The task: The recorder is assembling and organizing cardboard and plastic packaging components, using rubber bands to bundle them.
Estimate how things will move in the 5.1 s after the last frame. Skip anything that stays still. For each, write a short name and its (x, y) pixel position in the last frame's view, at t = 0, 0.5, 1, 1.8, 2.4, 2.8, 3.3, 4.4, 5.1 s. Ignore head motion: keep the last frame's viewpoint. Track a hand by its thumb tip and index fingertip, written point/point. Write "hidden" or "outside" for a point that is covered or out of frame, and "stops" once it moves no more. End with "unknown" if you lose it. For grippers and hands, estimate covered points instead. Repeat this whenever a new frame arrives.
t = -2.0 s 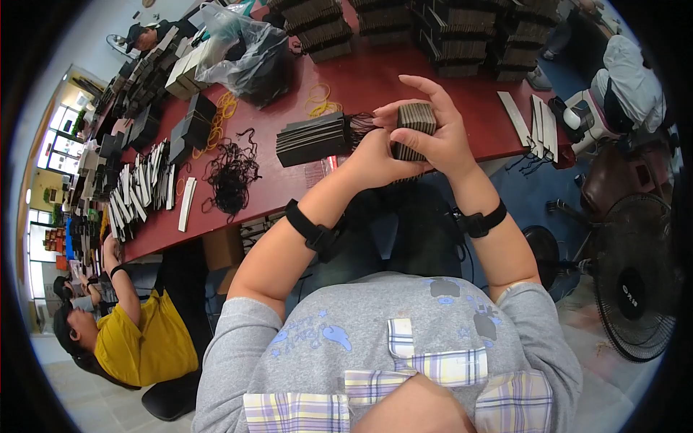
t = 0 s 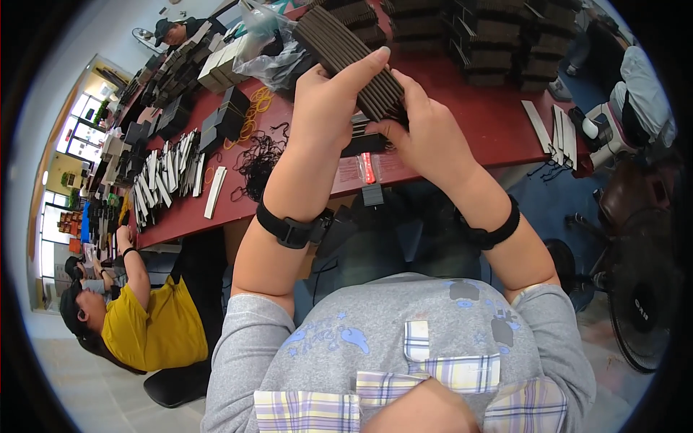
small stack of corded cardboard tags: (349, 63) (351, 83) (323, 147) (367, 140) stops
pair of grey corded tags: (566, 135) (566, 135) (566, 135) (566, 135) (566, 135) (561, 122) (574, 111) (485, 92) (435, 81)
left hand: (378, 54)/(373, 55) (374, 73)/(378, 77) (306, 127)/(314, 128) (368, 166)/(357, 130) (365, 169)/(349, 127) (367, 165)/(356, 131) (371, 159)/(371, 132) (462, 82)/(474, 79) (446, 64)/(441, 58)
right hand: (367, 125)/(393, 76) (388, 141)/(390, 110) (362, 166)/(368, 135) (397, 160)/(402, 134) (559, 137)/(578, 139) (557, 134)/(568, 121) (570, 120)/(580, 110) (475, 120)/(479, 104) (532, 142)/(548, 135)

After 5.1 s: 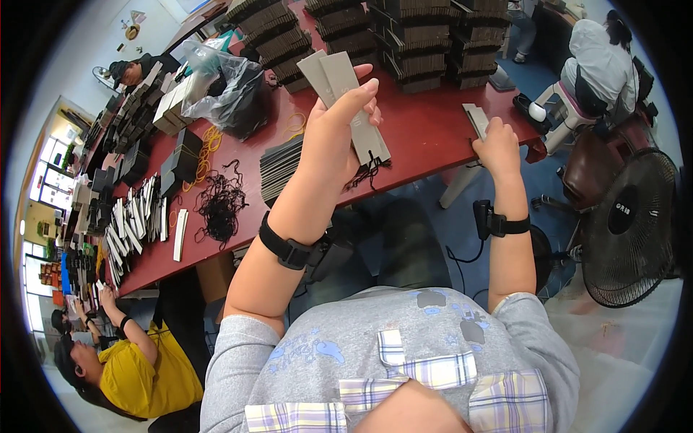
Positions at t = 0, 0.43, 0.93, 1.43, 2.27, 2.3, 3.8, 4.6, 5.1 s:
pair of grey corded tags: (346, 106) (369, 134) (400, 117) (403, 144) (385, 124) (379, 118) (278, 144) (286, 206) hidden
pair of grey corded tags: (479, 121) (431, 130) (403, 114) (409, 146) (391, 120) (385, 114) (291, 134) (301, 195) hidden
left hand: (366, 83)/(364, 76) (386, 100)/(382, 112) (427, 126)/(420, 117) (419, 157)/(417, 138) (413, 125)/(412, 113) (405, 116)/(405, 106) (299, 111)/(310, 116) (303, 214)/(293, 180) (304, 204)/(299, 173)
right hand: (478, 138)/(493, 128) (451, 138)/(449, 139) (421, 145)/(421, 116) (412, 153)/(396, 117) (444, 123)/(404, 89) (430, 133)/(394, 102) (318, 179)/(330, 162) (329, 198)/(327, 178) (332, 146)/(339, 130)

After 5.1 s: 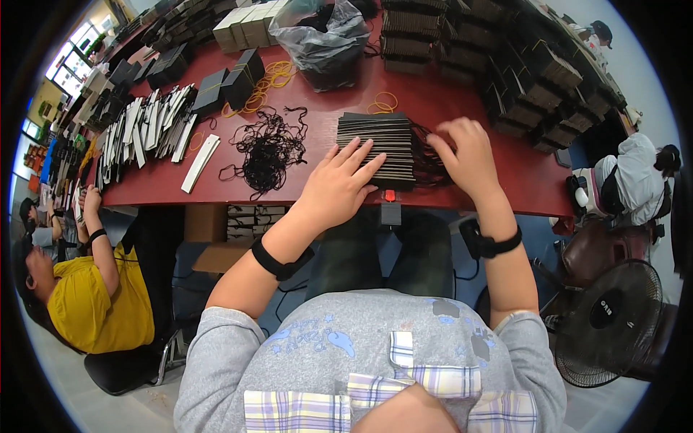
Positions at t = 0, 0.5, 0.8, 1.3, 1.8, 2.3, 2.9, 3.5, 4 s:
large stack of corded cardboard tags: (376, 147) (376, 147) (376, 147) (378, 152) (383, 153) (384, 152) (391, 152) (391, 150) (394, 125)
right hand: (426, 145)/(436, 134) (382, 119)/(394, 114) (376, 154)/(391, 115) (387, 183)/(392, 121) (391, 193)/(400, 120) (395, 189)/(402, 119) (411, 191)/(408, 122) (408, 186)/(406, 125) (429, 175)/(417, 90)

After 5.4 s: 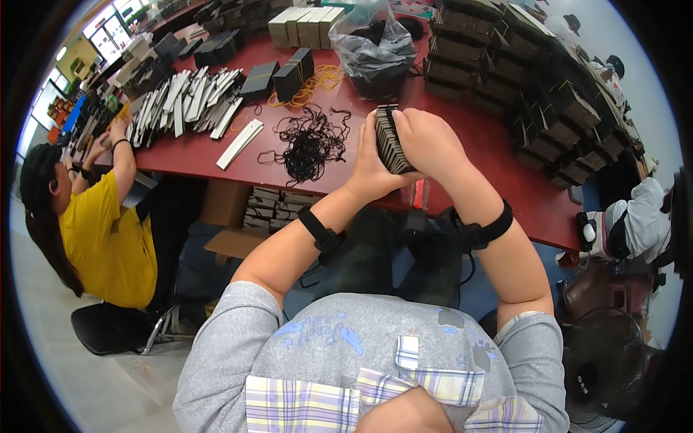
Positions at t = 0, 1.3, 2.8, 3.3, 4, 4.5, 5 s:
left hand: (420, 177)/(377, 109) (426, 166)/(371, 103) (422, 168)/(372, 108) (422, 190)/(392, 114) (398, 178)/(396, 121) (403, 188)/(392, 112) (397, 167)/(394, 116)
right hand: (398, 115)/(406, 130) (388, 98)/(399, 111) (389, 132)/(404, 123) (408, 133)/(420, 144) (414, 154)/(403, 168) (422, 139)/(439, 141) (407, 175)/(398, 181)

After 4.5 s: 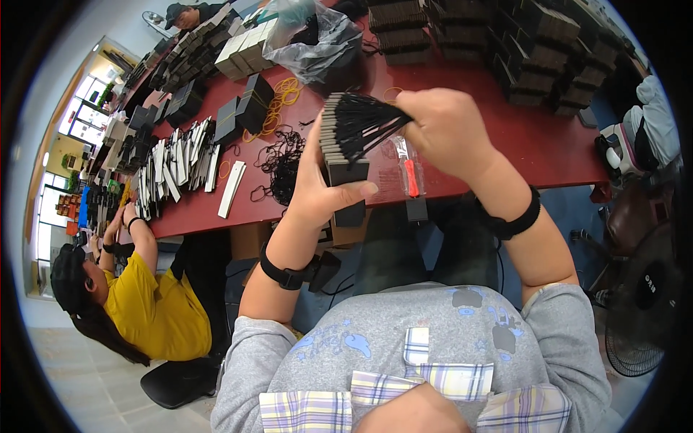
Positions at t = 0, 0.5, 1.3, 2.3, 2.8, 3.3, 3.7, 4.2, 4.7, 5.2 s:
large stack of corded cardboard tags: (346, 146) (336, 143) (331, 143) (379, 178) (367, 175) (363, 160) (349, 154) (359, 156) stops
yellow rubber band: hidden hidden hidden (383, 116) (384, 125) (363, 173) (362, 165) (372, 166) (365, 179) (365, 159)
left hand: (375, 193)/(344, 111) (356, 178)/(346, 117) (357, 164)/(327, 105) (393, 232)/(357, 121) (385, 229)/(352, 124) (381, 202)/(345, 117) (370, 185)/(335, 116) (379, 194)/(346, 117) (378, 174)/(339, 119) (383, 184)/(343, 121)
right hand: (382, 130)/(404, 122) (386, 169)/(382, 177) (390, 73)/(396, 77) (369, 120)/(379, 93) (403, 132)/(408, 131) (396, 238)/(416, 224) (399, 184)/(404, 165) (399, 165)/(400, 161) (394, 213)/(414, 216) (405, 161)/(406, 151)

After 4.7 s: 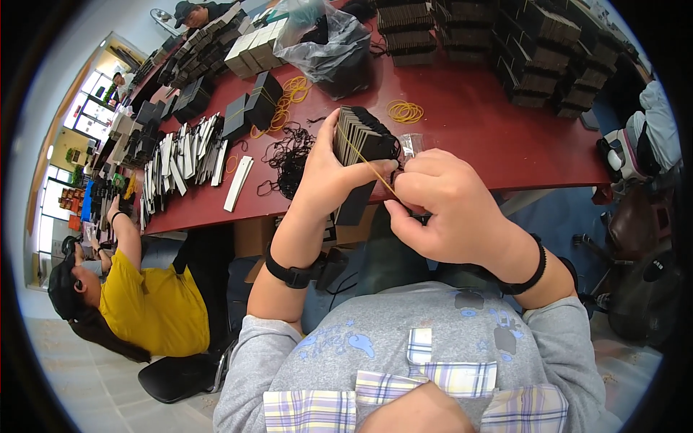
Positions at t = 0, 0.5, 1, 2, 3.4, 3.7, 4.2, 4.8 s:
large stack of corded cardboard tags: (363, 146) (364, 149) (374, 153) (343, 115) (412, 117) (415, 141) (381, 146) (371, 146)
yellow rubber band: (374, 170) (374, 152) (380, 152) (362, 165) (398, 93) (400, 142) (357, 190) (365, 154)
left hand: (385, 168)/(349, 115) (390, 178)/(352, 118) (398, 187)/(367, 121) (384, 125)/(307, 86) (428, 143)/(380, 65) (420, 167)/(384, 79) (382, 220)/(360, 75) (339, 158)/(338, 122)
right hand: (401, 204)/(420, 207) (412, 155)/(412, 145) (414, 166)/(407, 152) (433, 213)/(409, 178) (379, 94)/(385, 34) (396, 91)/(400, 96) (424, 81)/(399, 80) (386, 154)/(386, 122)

